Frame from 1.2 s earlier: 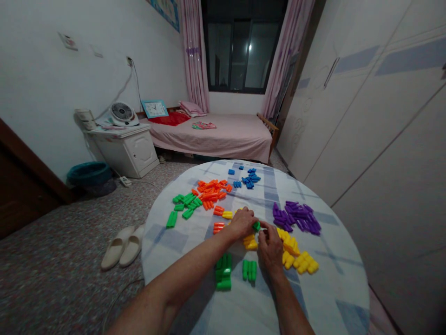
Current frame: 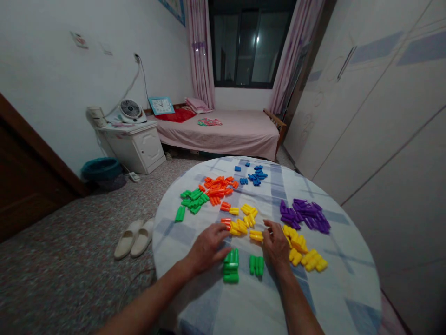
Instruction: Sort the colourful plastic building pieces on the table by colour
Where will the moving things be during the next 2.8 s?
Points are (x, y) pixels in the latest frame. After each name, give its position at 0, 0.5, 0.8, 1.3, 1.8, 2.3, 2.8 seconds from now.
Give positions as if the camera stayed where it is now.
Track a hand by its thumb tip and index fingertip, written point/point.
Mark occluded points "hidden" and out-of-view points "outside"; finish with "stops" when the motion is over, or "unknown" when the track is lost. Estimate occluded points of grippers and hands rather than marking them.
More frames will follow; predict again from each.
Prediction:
bunch of green building pieces: (231, 266) (231, 257) (232, 251) (194, 228) stops
orange three-prong building piece: (226, 223) (226, 223) (226, 223) (227, 224) (224, 214) (220, 204) (220, 204)
bunch of yellow building pieces: (243, 220) (243, 220) (243, 220) (243, 220) (243, 220) (253, 223) (268, 238)
left hand: (229, 250)/(231, 233) (266, 289)/(266, 264) (232, 261)/(237, 245) (229, 233)/(233, 216) (233, 211)/(235, 203) (258, 218)/(258, 213) (265, 228)/(265, 224)
right hand: (267, 230)/(263, 222) (268, 231)/(263, 223) (268, 231)/(263, 224) (267, 232)/(262, 224) (267, 231)/(263, 224) (272, 230)/(268, 222) (306, 234)/(312, 229)

